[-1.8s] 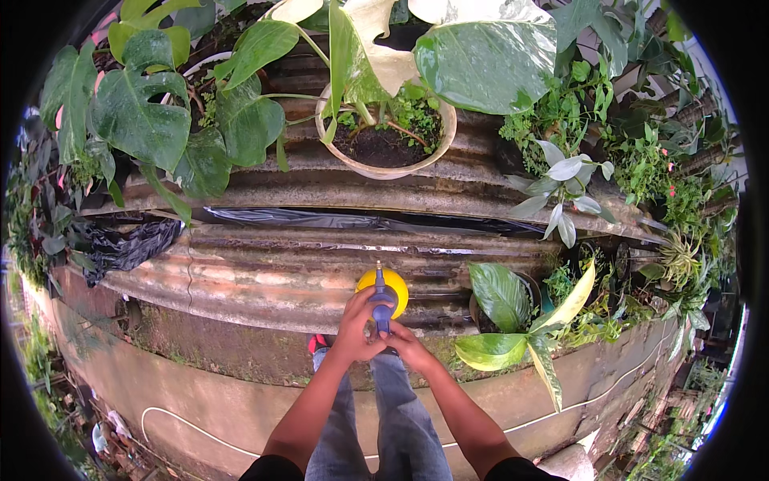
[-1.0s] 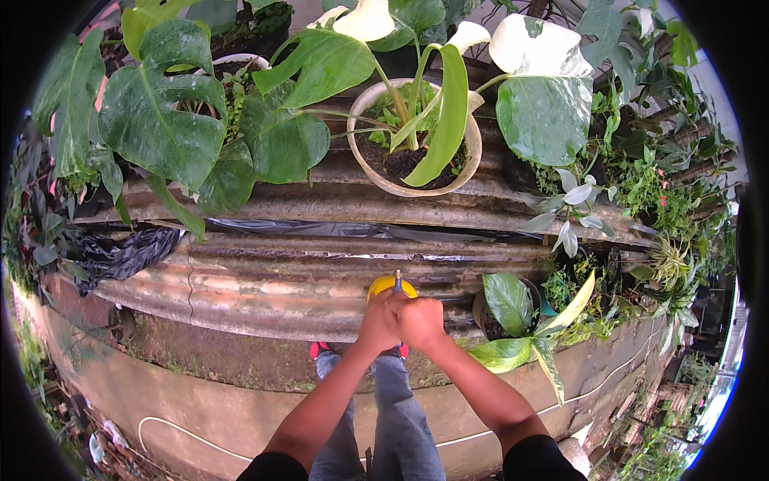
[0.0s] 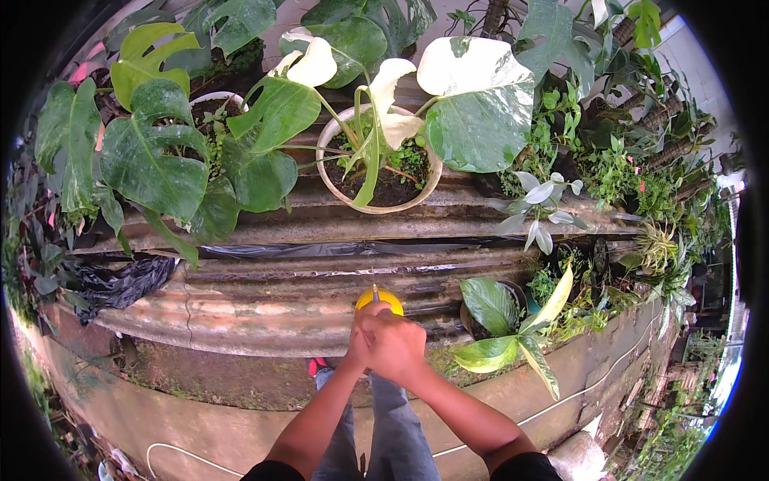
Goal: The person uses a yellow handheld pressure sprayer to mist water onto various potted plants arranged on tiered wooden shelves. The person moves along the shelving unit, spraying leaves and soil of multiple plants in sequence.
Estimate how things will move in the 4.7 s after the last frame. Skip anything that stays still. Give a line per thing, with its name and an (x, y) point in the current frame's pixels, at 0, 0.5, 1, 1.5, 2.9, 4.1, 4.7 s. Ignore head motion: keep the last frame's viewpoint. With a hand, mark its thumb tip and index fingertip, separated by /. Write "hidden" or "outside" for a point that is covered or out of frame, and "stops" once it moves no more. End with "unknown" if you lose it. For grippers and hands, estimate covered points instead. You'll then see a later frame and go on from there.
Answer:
left hand: (388, 326)/(383, 310) (395, 335)/(384, 309) (391, 323)/(389, 315) (393, 314)/(387, 304) (392, 318)/(388, 300) (411, 314)/(395, 328) (444, 338)/(410, 334)
right hand: (362, 331)/(372, 333) (368, 326)/(376, 328) (374, 342)/(377, 328) (375, 316)/(374, 308) (372, 310)/(373, 309) (388, 330)/(387, 320) (387, 320)/(384, 322)

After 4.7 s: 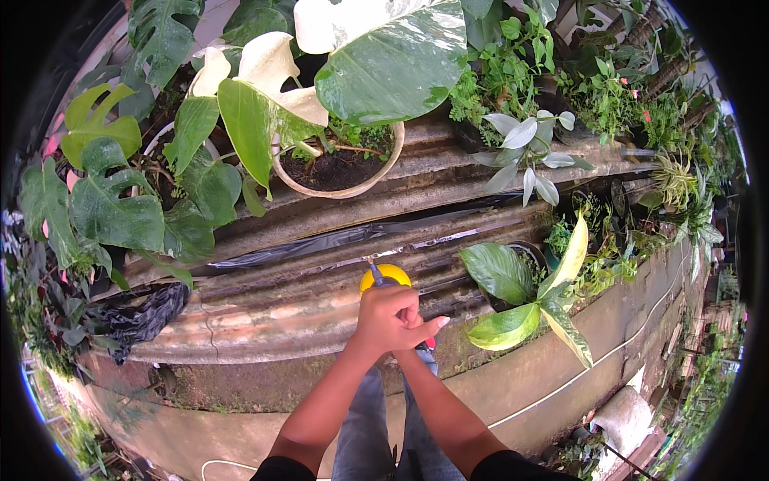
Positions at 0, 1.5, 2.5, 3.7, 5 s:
left hand: (441, 320)/(401, 322) (453, 333)/(405, 317) (466, 324)/(417, 321) (432, 309)/(408, 296) (447, 353)/(397, 350)

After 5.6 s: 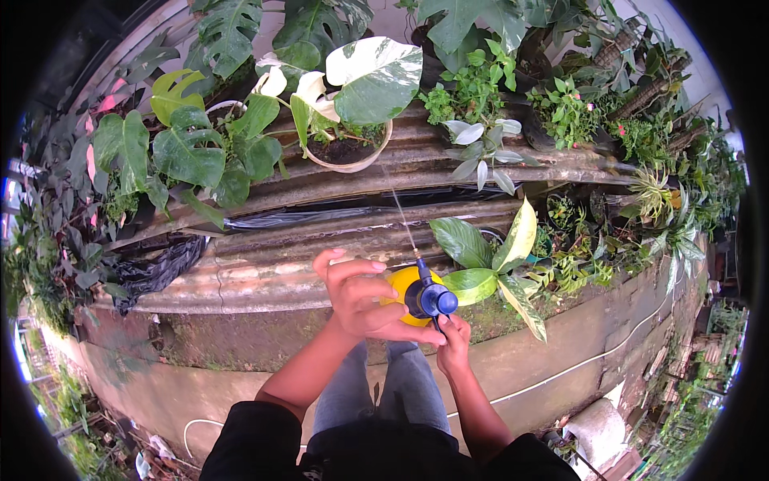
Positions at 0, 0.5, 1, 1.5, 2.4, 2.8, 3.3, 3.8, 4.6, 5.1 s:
yellow pressure sprayer with blue pump top: (417, 296) (453, 331) (382, 349) (331, 351) (300, 345) (316, 350) (349, 358) (340, 355) (454, 379) (514, 398)
left hand: (442, 334)/(400, 315) (446, 388)/(418, 350) (385, 378)/(354, 295) (290, 309)/(350, 309) (285, 300)/(325, 317) (305, 305)/(345, 319) (319, 312)/(370, 326) (312, 314)/(363, 328) (432, 346)/(446, 360) (489, 420)/(496, 365)
right hand: (441, 316)/(432, 332) (487, 357)/(471, 373) (420, 405)/(405, 415) (352, 418)/(345, 426) (286, 401)/(288, 421) (297, 403)/(301, 424) (353, 407)/(345, 430) (342, 407)/(340, 429) (492, 405)/(468, 428) (529, 417)/(517, 436)

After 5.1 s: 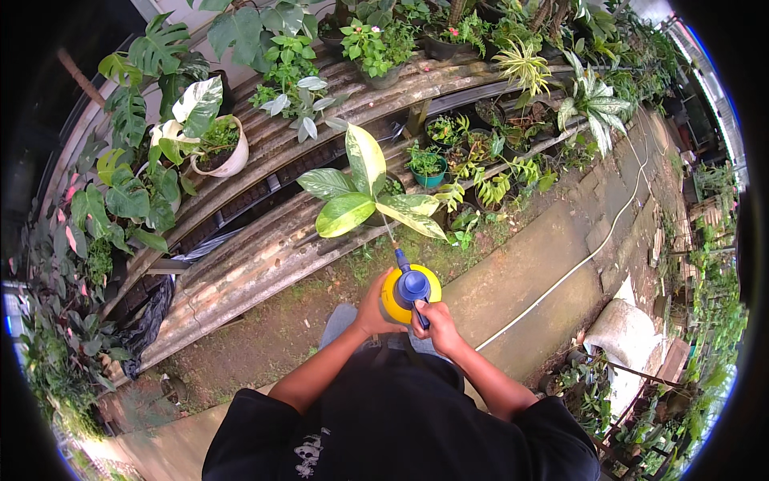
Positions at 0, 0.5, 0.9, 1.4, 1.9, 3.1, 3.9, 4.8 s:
yellow pressure sprayer with blue pump top: (411, 292) (424, 317) (448, 327) (497, 279) (530, 236) (472, 284) (439, 303) (478, 295)
left hand: (409, 328)/(391, 271) (425, 352)/(400, 291) (451, 361)/(432, 303) (494, 306)/(483, 260) (525, 265)/(517, 219) (471, 302)/(451, 266) (441, 325)/(428, 286) (474, 304)/(458, 273)
right hand: (419, 300)/(424, 329) (445, 335)/(448, 359) (464, 343)/(466, 366) (510, 293)/(514, 317) (541, 246)/(550, 267) (482, 281)/(494, 306) (452, 312)/(458, 335) (482, 289)/(493, 309)

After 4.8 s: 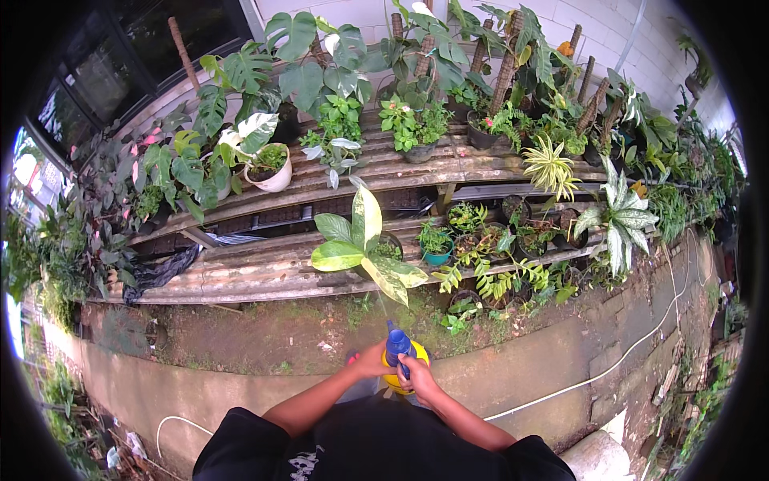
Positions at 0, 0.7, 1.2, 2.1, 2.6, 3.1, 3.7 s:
yellow pressure sprayer with blue pump top: (404, 362) (429, 355) (408, 352) (376, 358) (354, 365) (348, 365) (386, 360)
left hand: (402, 371)/(402, 340) (430, 367)/(428, 338) (413, 358)/(411, 328) (385, 367)/(388, 337) (358, 370)/(367, 343) (359, 302)/(359, 327) (378, 310)/(377, 329)
right hand: (402, 355)/(405, 377) (421, 353)/(424, 369) (405, 344)/(413, 367) (378, 352)/(378, 374) (360, 357)/(357, 381) (351, 358)/(348, 381) (393, 351)/(392, 373)

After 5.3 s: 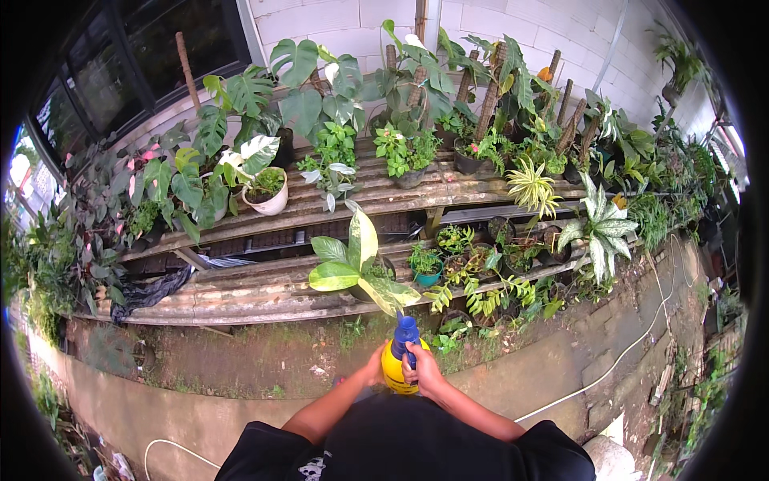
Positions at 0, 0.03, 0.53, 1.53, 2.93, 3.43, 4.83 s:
yellow pressure sprayer with blue pump top: (404, 362) (402, 362) (367, 372) (386, 373) (424, 357) (429, 368) (511, 347)
left hand: (387, 339)/(409, 350) (385, 340)/(407, 352) (359, 351)/(382, 362) (375, 354)/(395, 367) (425, 383)/(415, 337) (424, 393)/(430, 346) (497, 329)/(512, 345)
right hand: (412, 344)/(414, 368) (408, 344)/(410, 369) (369, 358)/(369, 381) (394, 356)/(393, 377) (437, 362)/(438, 385) (446, 372)/(440, 394) (526, 327)/(526, 345)

